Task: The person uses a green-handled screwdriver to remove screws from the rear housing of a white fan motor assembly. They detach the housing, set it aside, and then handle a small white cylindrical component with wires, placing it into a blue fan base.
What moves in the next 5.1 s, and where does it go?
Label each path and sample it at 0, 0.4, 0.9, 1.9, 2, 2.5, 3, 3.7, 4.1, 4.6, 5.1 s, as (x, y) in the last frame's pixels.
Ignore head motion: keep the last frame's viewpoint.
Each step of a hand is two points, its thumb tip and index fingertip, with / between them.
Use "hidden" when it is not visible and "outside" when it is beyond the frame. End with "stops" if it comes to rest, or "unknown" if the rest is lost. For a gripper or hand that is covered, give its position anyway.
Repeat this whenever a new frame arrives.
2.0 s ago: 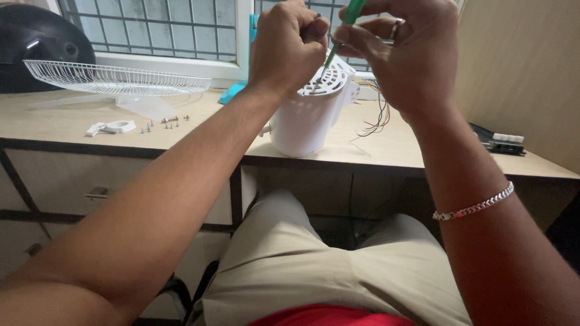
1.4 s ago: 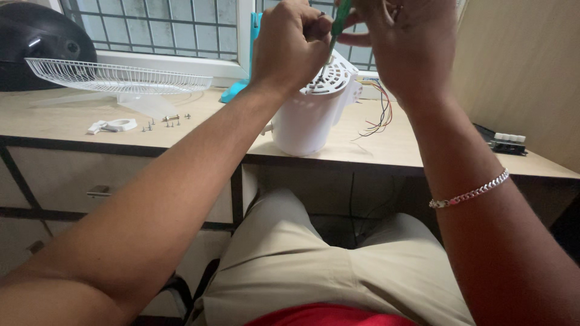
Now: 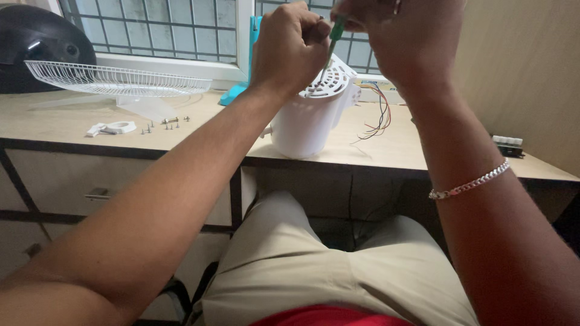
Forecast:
green-handled screwdriver: (335, 34) (333, 35) (332, 32) (337, 26) (338, 24) (344, 24) (337, 21) (339, 24) (378, 25) (385, 95) (367, 108)
left hand: (329, 28)/(327, 40) (326, 36)/(327, 36) (328, 25)/(323, 46) (321, 27)/(324, 45) (320, 28)/(323, 47) (310, 40)/(322, 49) (323, 18)/(319, 51) (318, 34)/(321, 50) (325, 35)/(328, 53) (319, 32)/(325, 45) (318, 30)/(326, 44)
right hand: outside (340, 1)/outside outside outside outside outside outside outside outside (430, 70)/(393, 94) (394, 74)/(372, 97)

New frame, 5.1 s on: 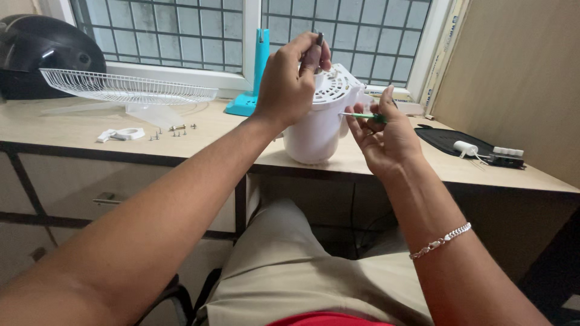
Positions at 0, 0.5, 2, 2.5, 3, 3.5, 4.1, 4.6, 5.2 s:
white fan motor assembly: (322, 114) (324, 109) (311, 120) (308, 116) (309, 117) (309, 115) (306, 115) (303, 116) (292, 113)
green-handled screwdriver: (367, 116) (349, 126) (352, 117) (346, 115) (346, 109) (349, 112) (349, 114) (353, 108) (334, 106)
left hand: (320, 43)/(327, 56) (317, 81)/(322, 85) (331, 139)/(288, 96) (323, 126)/(286, 99) (317, 129)/(287, 98) (321, 122)/(287, 93) (323, 130)/(289, 90) (289, 89)/(261, 87) (191, 106)/(188, 102)
right hand: (393, 84)/(372, 105) (373, 105)/(350, 112) (336, 96)/(338, 106) (324, 101)/(330, 108) (322, 104)/(328, 110) (323, 104)/(329, 106) (326, 107)/(329, 110) (338, 93)/(339, 94) (324, 100)/(333, 86)

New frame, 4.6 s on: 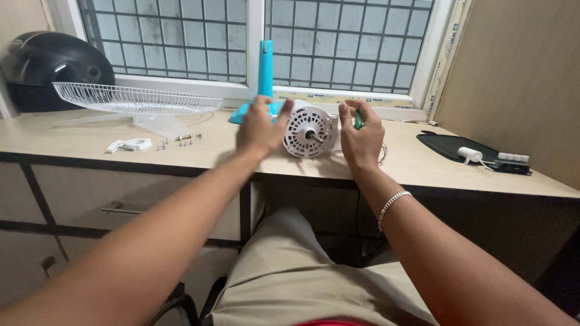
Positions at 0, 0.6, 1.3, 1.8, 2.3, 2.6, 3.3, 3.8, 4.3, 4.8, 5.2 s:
white fan motor assembly: (310, 129) (300, 127) (297, 129) (313, 140) (313, 140) (313, 140) (318, 136) (320, 125) (325, 128) stops
green-handled screwdriver: (358, 119) (339, 117) (336, 127) (355, 136) (351, 120) (348, 119) (375, 124) (374, 100) (374, 70) (373, 83) (376, 83)
small metal screw: hidden hidden hidden hidden (331, 111) (331, 116) (341, 100) (350, 87) (352, 83) (351, 92) (354, 95)
left hand: (295, 101)/(268, 100) (201, 118)/(198, 115) (201, 127)/(200, 126) (237, 98)/(231, 102) (345, 107)/(334, 106) (342, 112)/(331, 113) (319, 158)/(321, 137) (319, 85)/(318, 97) (328, 82)/(328, 89) (333, 80)/(329, 94) (329, 87)/(330, 103)
right hand: (343, 105)/(344, 105) (329, 112)/(338, 98) (323, 111)/(326, 105) (329, 127)/(350, 113) (340, 121)/(332, 122) (343, 121)/(335, 125) (357, 119)/(355, 127) (355, 87)/(353, 90) (359, 82)/(360, 89) (356, 89)/(357, 99) (363, 86)/(356, 93)

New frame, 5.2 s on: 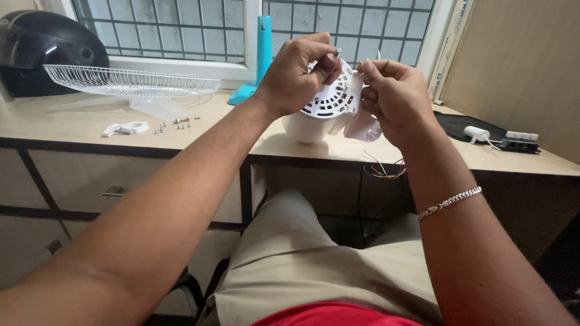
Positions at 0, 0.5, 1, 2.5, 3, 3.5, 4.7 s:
green-handled screwdriver: (379, 58) (387, 85) (370, 47) hidden hidden hidden hidden
small metal screw: (355, 72) (357, 56) (345, 68) (342, 75) (339, 78) (339, 74) (327, 63)
left hand: (328, 63)/(330, 80) (326, 49)/(334, 62) (310, 51)/(325, 55) (337, 40)/(335, 57) (332, 37)/(333, 54) (332, 35)/(331, 54) (291, 48)/(308, 49)
right hand: (365, 61)/(357, 69) (367, 53)/(363, 61) (352, 56)/(350, 64) (350, 74)/(357, 61) (348, 76)/(357, 62) (345, 74)/(352, 58) (365, 7)/(355, 19)

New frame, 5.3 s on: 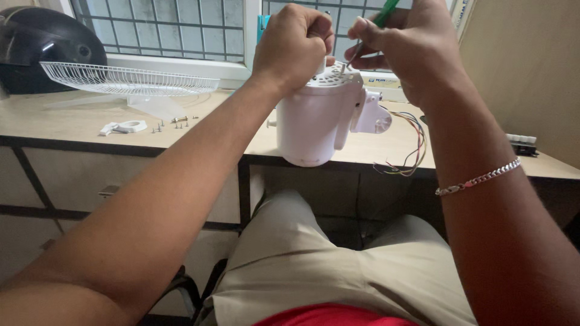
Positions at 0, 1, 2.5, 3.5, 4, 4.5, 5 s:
green-handled screwdriver: (376, 24) (383, 33) (358, 36) (355, 36) (357, 31) (358, 26) (359, 22)
small metal screw: (343, 70) (345, 71) (337, 82) (341, 78) (342, 73) (342, 69) (343, 65)
left hand: (313, 39)/(327, 51) (335, 30)/(332, 57) (338, 39)/(330, 56) (337, 42)/(332, 55) (332, 39)/(331, 57) (320, 35)/(324, 52) (334, 23)/(332, 48)
right hand: (361, 20)/outside (366, 33)/outside (381, 1)/outside outside unknown

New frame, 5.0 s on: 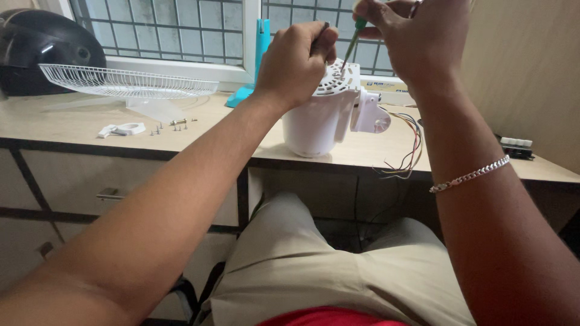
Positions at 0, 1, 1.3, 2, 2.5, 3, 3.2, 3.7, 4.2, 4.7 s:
green-handled screwdriver: (358, 30) (359, 32) (387, 8) (358, 58) (364, 41) (389, 75) (393, 78) (388, 91) (388, 94) (383, 102)
small metal screw: (342, 72) (338, 75) (339, 75) (340, 74) (345, 58) (353, 62) (358, 63) (357, 74) (357, 75) (354, 82)
left hand: (334, 31)/(331, 55) (329, 35)/(323, 61) (335, 39)/(332, 58) (343, 42)/(346, 47) (343, 38)/(340, 52) (336, 44)/(334, 51) (341, 43)/(336, 61) (345, 65)/(339, 74) (338, 68)/(333, 77) (333, 65)/(328, 79)
right hand: outside outside (374, 18)/(374, 26) (343, 66)/(363, 73) (352, 54)/(365, 62) (361, 49)/(359, 76) (372, 52)/(364, 75) (368, 64)/(364, 84) (370, 67)/(362, 86) (368, 74)/(358, 89)

